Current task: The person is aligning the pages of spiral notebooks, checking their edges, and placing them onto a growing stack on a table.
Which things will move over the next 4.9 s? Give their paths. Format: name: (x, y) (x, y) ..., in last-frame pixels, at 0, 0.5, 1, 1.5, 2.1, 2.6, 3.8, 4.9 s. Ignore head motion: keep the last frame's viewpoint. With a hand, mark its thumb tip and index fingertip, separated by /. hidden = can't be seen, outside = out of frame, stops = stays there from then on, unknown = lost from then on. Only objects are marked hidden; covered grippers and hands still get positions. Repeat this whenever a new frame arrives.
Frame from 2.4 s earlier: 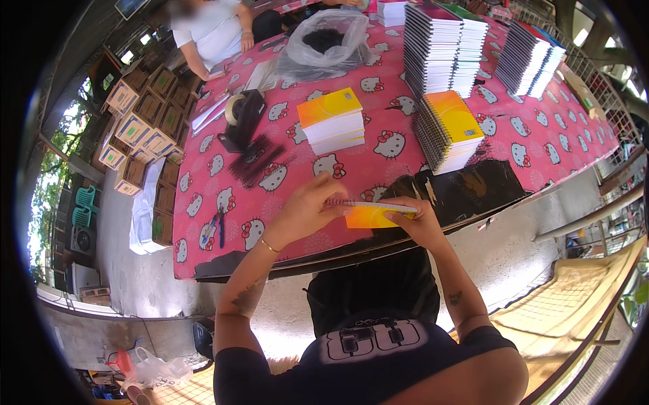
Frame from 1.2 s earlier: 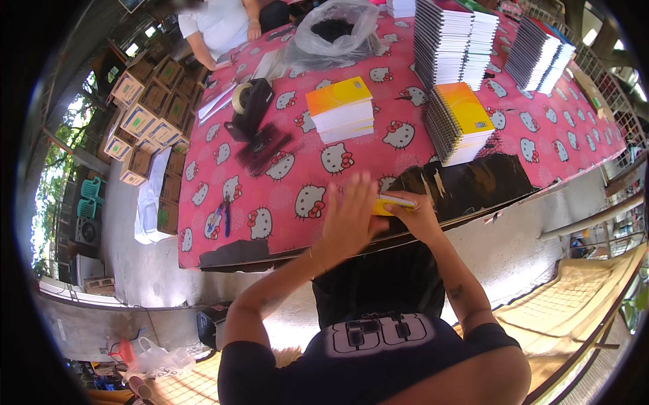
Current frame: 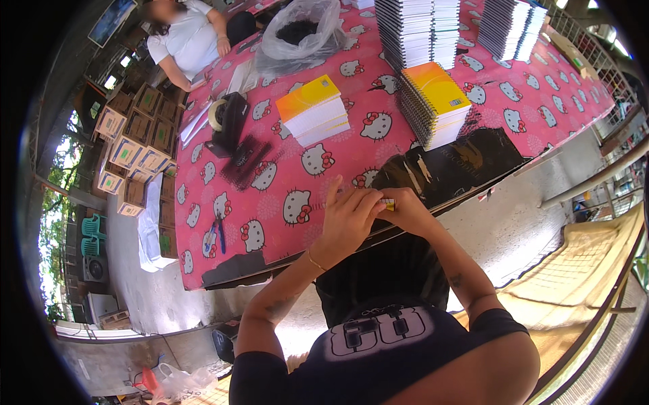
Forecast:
yellow-orange notebook: (379, 205) (370, 208) (383, 151) (437, 86) (437, 78) (438, 87) stops
yellow-orange notebook: (307, 98) (307, 98) (307, 98) (307, 98) (307, 93) (375, 183) (361, 191) (372, 192)
black spiral coil: (383, 201) (370, 203) (380, 148) (452, 84) stops
black spiral coil: hidden hidden hidden hidden hidden hidden (309, 192) (352, 176)
left hand: (379, 208)/(378, 192) (383, 211)/(382, 198) (388, 172)/(385, 154) (420, 64)/(425, 58) (313, 111)/(311, 100) (353, 183)/(355, 164) (322, 193)/(321, 184) (365, 213)/(344, 181)
right hand: (375, 211)/(371, 196) (397, 202)/(393, 199) (409, 174)/(413, 147) (456, 85)/(455, 71) (423, 111)/(424, 89) (376, 185)/(380, 161) (374, 191)/(368, 182) (379, 190)/(376, 181)

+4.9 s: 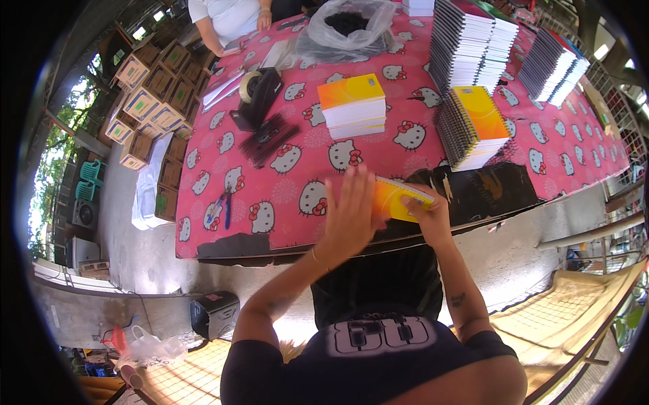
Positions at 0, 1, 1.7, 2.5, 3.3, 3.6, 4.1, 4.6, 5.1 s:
yellow-orange notebook: (398, 200) (397, 208) (400, 203) (402, 205) (409, 200) (483, 90) (480, 111) stops
yellow-orange notebook: (351, 92) (351, 92) (351, 92) (351, 92) (351, 92) (351, 92) (351, 92) (400, 191) (393, 200)
loose yellow cover sheet with white back: hidden hidden hidden hidden hidden hidden hidden (406, 193) (341, 110)
black spiral coil: (380, 179) (392, 195) (356, 189) (402, 202) (410, 189) (463, 97) (464, 112) stops
left hand: (384, 218)/(371, 182) (391, 211)/(373, 169) (403, 229)/(392, 185) (400, 208)/(397, 194) (397, 192)/(404, 180) (457, 111)/(467, 103) (413, 111)/(420, 99) (380, 181)/(388, 165) (316, 136)/(316, 128)
right hand: (403, 199)/(401, 189) (396, 207)/(393, 195) (391, 206)/(387, 194) (388, 210)/(387, 197) (430, 186)/(432, 178) (492, 140)/(508, 118) (511, 153)/(527, 132) (412, 194)/(422, 167) (401, 202)/(408, 191)

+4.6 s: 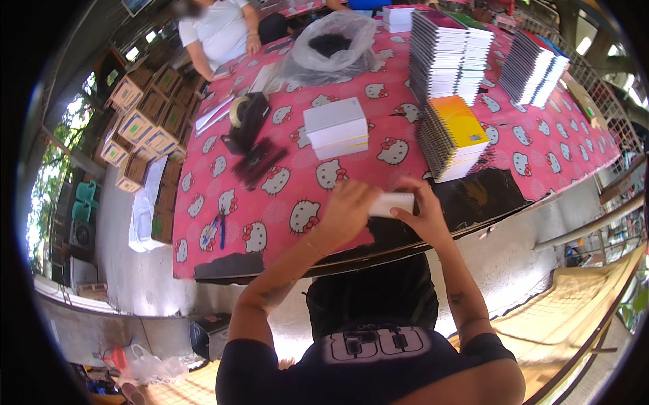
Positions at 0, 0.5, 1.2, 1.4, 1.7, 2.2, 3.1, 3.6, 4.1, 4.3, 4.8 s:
yellow-orange notebook: (385, 206) (379, 214) (378, 217) (374, 219) (373, 218) (375, 214) (373, 214) (373, 217) (381, 219) (378, 214) (377, 220)
loose yellow cover sheet with white back: (390, 208) (323, 132) (329, 115) stops
black spiral coil: hidden hidden hidden hidden hidden (323, 210) (334, 207) (358, 202) (360, 200) (361, 199) (378, 217)
left hand: (364, 197)/(370, 182) (301, 158)/(300, 151) (356, 226)/(354, 197) (358, 226)/(357, 202) (269, 167)/(262, 157) (332, 212)/(332, 202) (346, 212)/(348, 197) (367, 214)/(345, 177) (376, 225)/(359, 186) (380, 237)/(365, 198) (381, 243)/(367, 203)
right hand: (396, 208)/(404, 181) (387, 216)/(393, 205) (383, 219)/(386, 204) (380, 222)/(377, 211) (385, 221)/(381, 211) (384, 219)/(381, 207) (384, 217)/(380, 208) (378, 215)/(376, 203) (383, 217)/(379, 205) (381, 217)/(377, 206) (373, 225)/(368, 212)

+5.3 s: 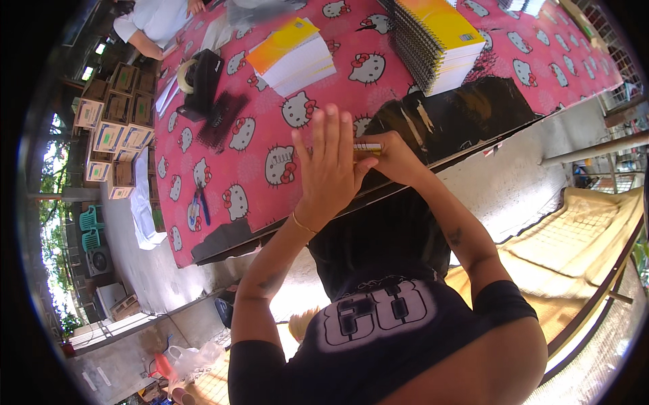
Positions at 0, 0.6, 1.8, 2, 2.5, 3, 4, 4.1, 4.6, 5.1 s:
yellow-orange notebook: (361, 150) (337, 150) (395, 81) (439, 19) stops
yellow-orange notebook: (284, 47) (284, 47) (284, 47) (284, 47) (284, 47) (298, 57) (360, 132) (369, 130) (363, 134) (361, 134)
black spiral coil: (362, 147) (329, 142) (412, 80) (461, 1) (459, 3) (463, 11) stops
black spiral coil: hidden hidden hidden hidden hidden hidden hidden hidden (240, 111) (305, 139)
left hand: (380, 177)/(351, 133) (383, 178)/(359, 133) (390, 82)/(386, 59) outside (363, 11)/outside (287, 84)/(292, 62) (343, 141)/(339, 115) (317, 128)/(309, 106) (258, 120)/(252, 110) (310, 141)/(305, 130)
right hand: (358, 157)/(351, 145) (358, 151)/(353, 140) (407, 111)/(415, 63) (458, 20)/(452, 0) (445, 42)/(449, 19) (409, 94)/(412, 60) (370, 136)/(368, 124) (378, 133)/(375, 124) (374, 138)/(367, 126) (372, 137)/(365, 126)

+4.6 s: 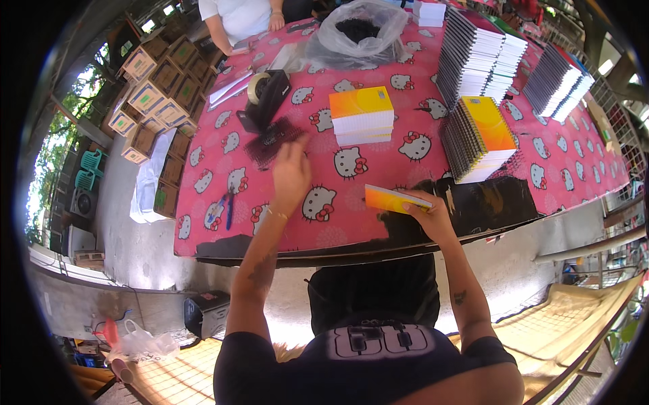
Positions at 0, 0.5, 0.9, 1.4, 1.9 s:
yellow-orange notebook: (396, 199) (394, 200) (395, 201) (403, 201) (407, 211)
black spiral coil: (298, 142) (350, 189) (359, 190) (383, 179) (398, 191)
left hand: (311, 157)/(309, 145) (354, 192)/(353, 182) (364, 193)/(365, 182) (388, 224)/(377, 187) (394, 224)/(380, 179)

